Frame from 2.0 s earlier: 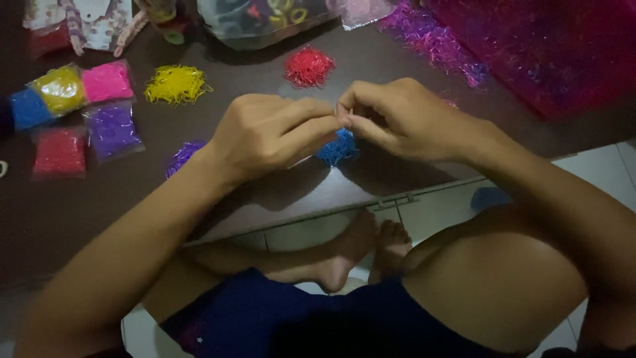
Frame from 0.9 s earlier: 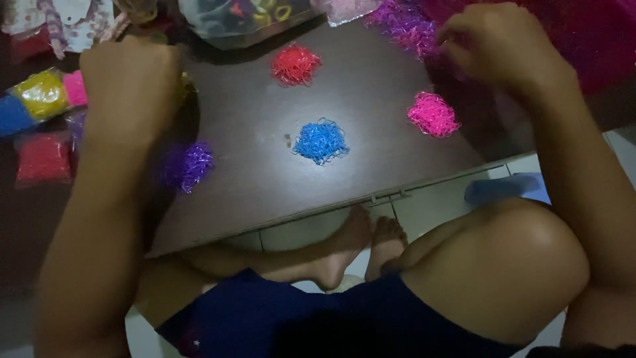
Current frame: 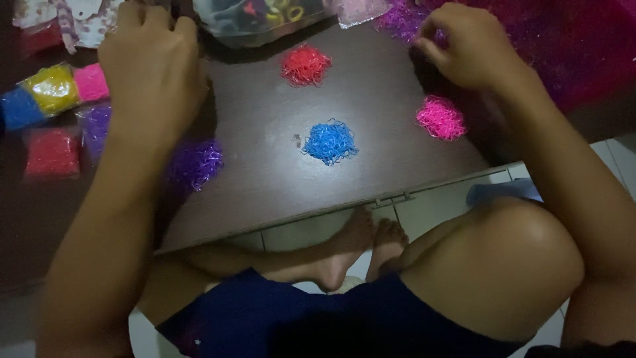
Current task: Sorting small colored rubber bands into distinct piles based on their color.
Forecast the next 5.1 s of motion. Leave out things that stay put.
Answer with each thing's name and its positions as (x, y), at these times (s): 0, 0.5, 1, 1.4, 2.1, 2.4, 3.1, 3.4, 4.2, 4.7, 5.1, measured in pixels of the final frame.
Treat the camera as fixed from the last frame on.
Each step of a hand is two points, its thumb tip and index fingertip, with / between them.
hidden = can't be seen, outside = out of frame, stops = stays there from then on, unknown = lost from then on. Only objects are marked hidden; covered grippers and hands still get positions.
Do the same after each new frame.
red rubber band: hidden hidden hidden hidden hidden hidden hidden (372, 65) (345, 57) (308, 46) hidden
left hand: (185, 51)/(180, 29) (190, 55)/(184, 32) (193, 54)/(188, 33) (193, 52)/(187, 33) (194, 58)/(187, 37) (196, 63)/(187, 35) (198, 56)/(188, 33) (200, 55)/(191, 34) (201, 55)/(193, 32) (201, 57)/(192, 36) (202, 57)/(190, 39)
right hand: (422, 45)/(425, 37) (428, 41)/(425, 31) (423, 41)/(429, 29) (430, 37)/(427, 31) (421, 40)/(429, 34) (424, 36)/(432, 32) (413, 46)/(416, 39) (382, 67)/(384, 58) (354, 60)/(358, 51) (316, 43)/(319, 37) (356, 21)/(355, 18)

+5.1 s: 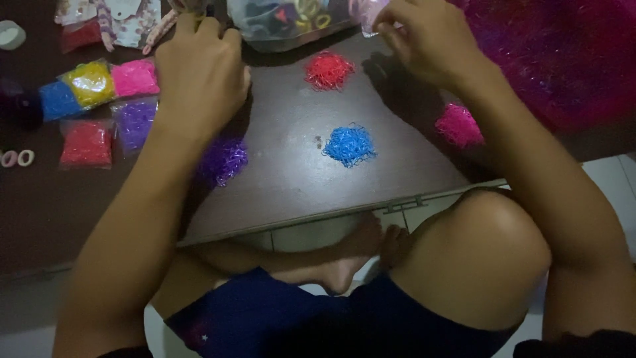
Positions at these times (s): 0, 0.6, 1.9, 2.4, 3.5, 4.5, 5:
right hand: (383, 30)/(383, 27) (458, 21)/(451, 13) (456, 53)/(454, 45) (454, 56)/(451, 48) (450, 62)/(448, 53) (449, 65)/(446, 54) (465, 54)/(460, 45)

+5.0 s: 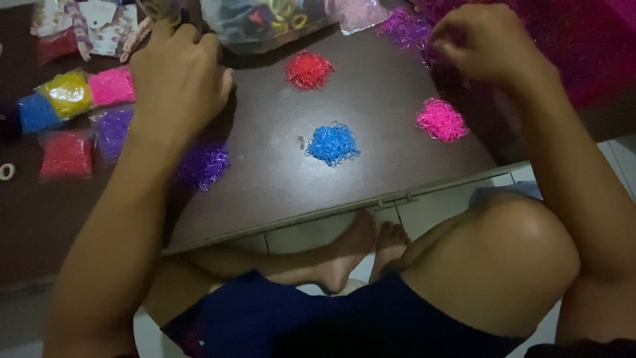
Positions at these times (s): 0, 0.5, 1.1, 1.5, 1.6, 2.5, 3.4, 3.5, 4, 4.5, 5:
pink rubber band: hidden hidden hidden hidden hidden hidden (414, 67) (425, 77) (442, 82) (422, 101) hidden
right hand: (442, 46)/(436, 37) (455, 61)/(445, 53) (435, 61)/(433, 49) (453, 87)/(439, 74) (454, 95)/(441, 82) (422, 40)/(424, 32) (428, 68)/(422, 61) (438, 82)/(431, 75) (460, 86)/(446, 76) (460, 97)/(430, 94) (425, 53)/(427, 44)

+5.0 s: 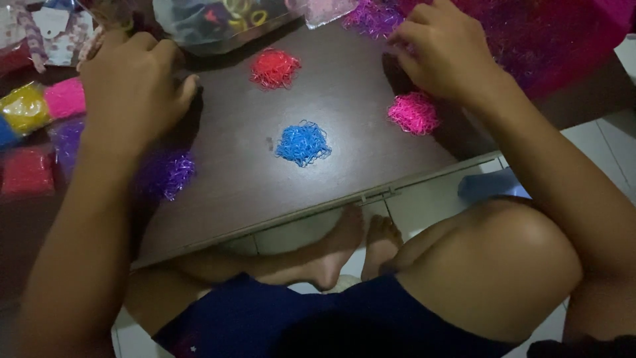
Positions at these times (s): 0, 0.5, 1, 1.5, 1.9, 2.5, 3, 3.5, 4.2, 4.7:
right hand: (396, 47)/(397, 39) (379, 43)/(385, 35) (386, 37)/(386, 27) (440, 41)/(431, 32) (455, 61)/(445, 52) (449, 67)/(443, 55) (446, 60)/(439, 43) (437, 63)/(424, 47) (433, 62)/(423, 46) (428, 59)/(420, 50)

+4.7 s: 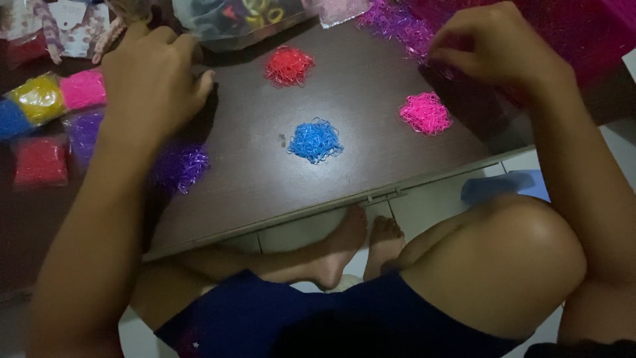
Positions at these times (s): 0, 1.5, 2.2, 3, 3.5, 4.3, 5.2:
right hand: (440, 57)/(432, 48) (438, 26)/(435, 20) (472, 52)/(462, 40) (449, 49)/(450, 37) (453, 36)/(454, 32) (450, 48)/(446, 38) (436, 48)/(434, 39)

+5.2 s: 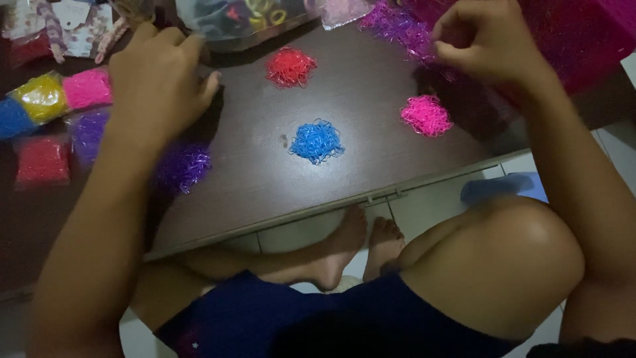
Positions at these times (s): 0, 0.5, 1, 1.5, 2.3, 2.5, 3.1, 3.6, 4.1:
purple rubber band: (433, 46) (345, 104) (320, 119) (262, 81) hidden hidden hidden hidden hidden
left hand: (206, 68)/(193, 40) (311, 118)/(306, 92) (310, 120)/(306, 115) (250, 78)/(252, 75) (161, 163)/(150, 157) (157, 158)/(147, 155) (278, 76)/(278, 67) (307, 107)/(309, 109) (289, 89)/(293, 88)
right hand: (437, 47)/(436, 38) (353, 107)/(352, 101) (333, 121)/(328, 113) (370, 74)/(363, 70) (453, 39)/(445, 28) (464, 33)/(453, 20) (488, 61)/(473, 56) (478, 54)/(460, 44) (509, 50)/(492, 40)

